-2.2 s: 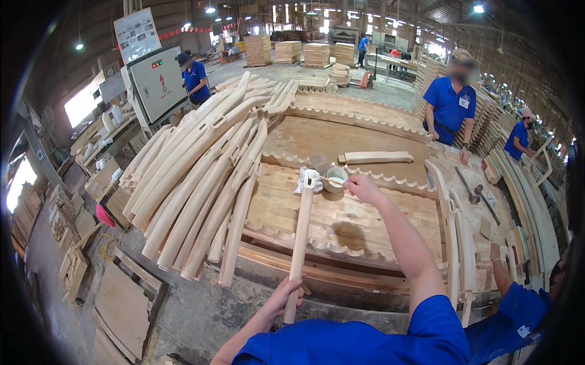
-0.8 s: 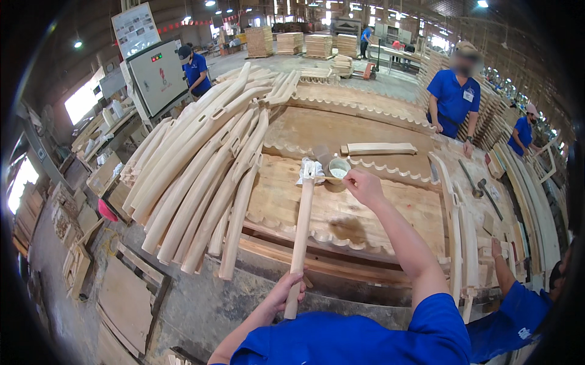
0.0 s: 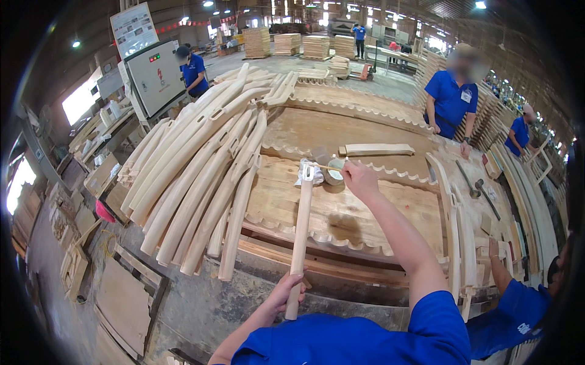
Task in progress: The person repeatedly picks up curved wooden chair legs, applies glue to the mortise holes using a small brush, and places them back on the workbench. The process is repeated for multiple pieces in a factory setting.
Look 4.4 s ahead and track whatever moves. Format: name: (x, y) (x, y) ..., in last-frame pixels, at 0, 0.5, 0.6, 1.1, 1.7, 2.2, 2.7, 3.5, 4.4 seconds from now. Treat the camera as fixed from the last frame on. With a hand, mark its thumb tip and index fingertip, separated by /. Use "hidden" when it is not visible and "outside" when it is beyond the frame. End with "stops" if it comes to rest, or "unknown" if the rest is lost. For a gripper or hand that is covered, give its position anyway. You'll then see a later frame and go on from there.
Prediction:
thin wooden glue brush: (329, 168) (321, 162) (317, 162) (318, 166) (317, 166) (477, 180) (509, 274) (422, 203) (375, 216)
curved wooden chair leg: (301, 239) (301, 240) (302, 239) (304, 240) (302, 240) (368, 219) (434, 216) (438, 212) (438, 212)
left hand: (300, 275)/(306, 270) (303, 275)/(305, 274) (304, 275)/(304, 275) (306, 277)/(307, 274) (300, 277)/(301, 273) (364, 261)/(362, 246) (439, 236)/(427, 214) (147, 147)/(146, 140) (168, 168)/(167, 174)
right hand: (343, 172)/(347, 173) (336, 159)/(337, 157) (327, 159)/(328, 158) (324, 156)/(325, 155) (321, 152)/(322, 149) (475, 192)/(477, 198) (503, 284)/(501, 289) (423, 207)/(424, 213) (374, 204)/(375, 211)

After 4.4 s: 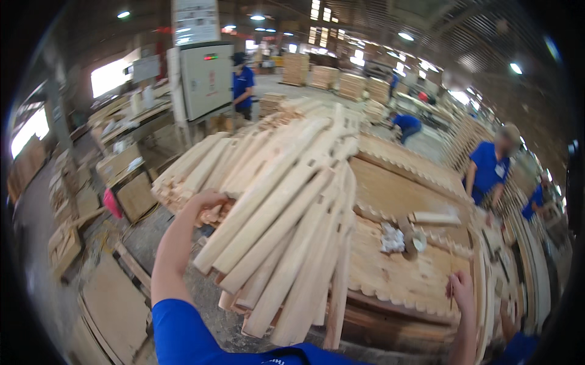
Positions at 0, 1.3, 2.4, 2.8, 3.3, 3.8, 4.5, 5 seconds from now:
thin wooden glue brush: (452, 285) (420, 240) (429, 233) (427, 240) (427, 236) (426, 235) (430, 240) (430, 249)
curved wooden chair leg: (222, 173) (402, 279) (393, 297) stops
left hand: (229, 199)/(224, 205) (391, 344)/(381, 325) (391, 343)/(381, 328) stops
right hand: (453, 275)/(452, 281) (425, 249)/(423, 248) (438, 241)/(436, 239) (439, 243)/(435, 244) (436, 240)/(437, 242) (435, 239)/(437, 240) (438, 245)/(440, 245) (439, 252)/(442, 252)

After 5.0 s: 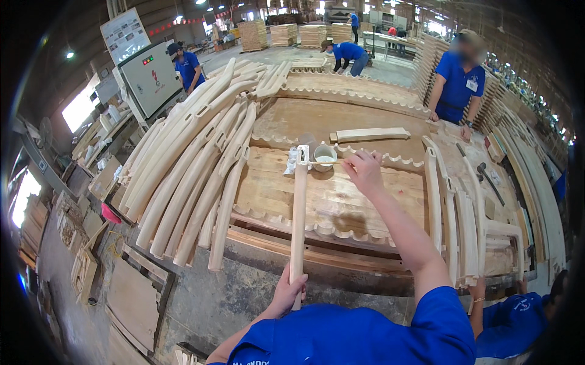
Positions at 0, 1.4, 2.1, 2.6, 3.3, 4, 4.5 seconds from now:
thin wooden glue brush: (327, 162) (382, 131) (469, 302) (445, 215) (341, 190) (321, 179) (343, 151)
curved wooden chair leg: (298, 224) (308, 227) (423, 194) stops
curved wooden chair leg: hidden hidden hidden hidden (165, 147) (161, 135) (118, 100)
left hand: (307, 277)/(299, 261) (301, 289)/(301, 256) (424, 228)/(411, 205) (314, 156)/(313, 144) (170, 168)/(169, 172) (165, 139)/(169, 147) (122, 141)/(125, 135)
right hand: (344, 165)/(348, 164) (394, 139)/(399, 138) (485, 281)/(484, 284) (444, 229)/(444, 232) (337, 195)/(339, 187) (320, 178)/(323, 181) (361, 152)/(364, 154)

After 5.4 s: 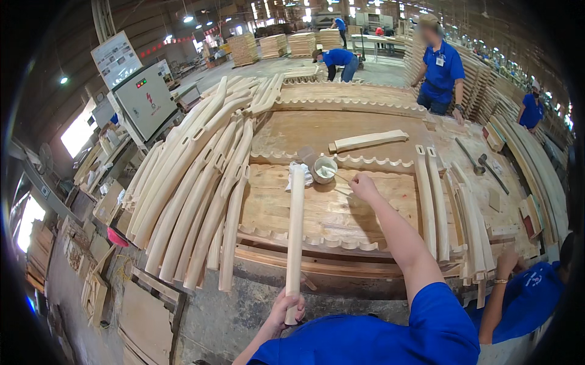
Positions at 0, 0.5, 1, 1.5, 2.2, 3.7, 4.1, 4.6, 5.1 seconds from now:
thin wooden glue brush: (340, 177) (348, 167) (346, 166) (330, 176) (330, 172) (334, 171) (336, 189) (315, 144) (320, 167)
curved wooden chair leg: (295, 242) (297, 246) (291, 245) (311, 253) stops
left hand: (295, 297)/(301, 281) (303, 288)/(304, 283) (286, 284)/(301, 286) (304, 284)/(321, 281) (305, 284)/(320, 291) stops
right hand: (351, 182)/(352, 182) (357, 174)/(359, 173) (355, 173)/(357, 172) (344, 177)/(343, 184) (344, 172)/(348, 172) (349, 175)/(354, 176) (352, 189)/(356, 189) (314, 165)/(317, 165) (328, 161)/(328, 162)

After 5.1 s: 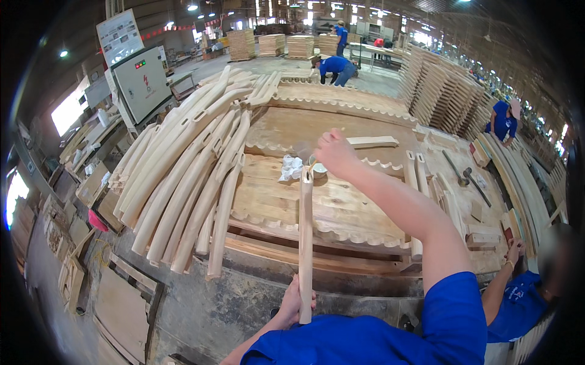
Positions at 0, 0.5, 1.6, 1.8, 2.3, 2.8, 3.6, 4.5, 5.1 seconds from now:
thin wooden glue brush: (317, 161) (329, 156) (326, 180) (344, 187) (435, 218) (446, 246) (350, 205) (323, 185) (333, 156)
curved wooden chair leg: (305, 243) (305, 244) (304, 243) (308, 243) (391, 197) (400, 202) (397, 192) stops
curved wooden chair leg: hidden hidden hidden hidden hidden hidden hidden (170, 136) (111, 99)
left hand: (295, 276)/(310, 284) (290, 278)/(305, 285) (287, 277)/(303, 288) (296, 277)/(304, 283) (387, 227)/(384, 224) (402, 221)/(391, 220) (152, 128)/(154, 124) (168, 161)/(165, 156) (109, 143)/(115, 141)
right hand: (325, 155)/(325, 156) (348, 151)/(350, 154) (340, 185)/(343, 186) (353, 190)/(357, 190) (439, 237)/(437, 236) (447, 257)/(445, 256) (358, 221)/(357, 223) (327, 203)/(329, 205) (344, 152)/(347, 153)

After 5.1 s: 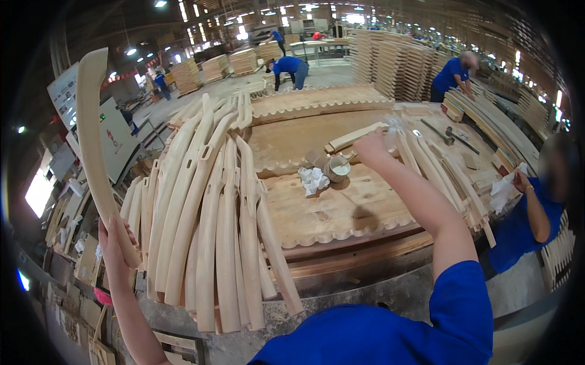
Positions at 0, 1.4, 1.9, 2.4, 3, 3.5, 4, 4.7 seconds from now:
thin wooden glue brush: (351, 157) (343, 174) (350, 170) (347, 165) (331, 175) (335, 177) stops
curved wooden chair leg: (94, 160) (327, 244) (332, 245) (339, 248) stops
left hand: (110, 216)/(115, 211) (347, 279)/(343, 277) (350, 277)/(349, 272) (356, 276)/(356, 274) stops
right hand: (361, 150)/(363, 150) (354, 178)/(355, 178) (362, 174)/(362, 172) (360, 166)/(359, 166) (345, 171)/(347, 171) (349, 175)/(352, 173) stops

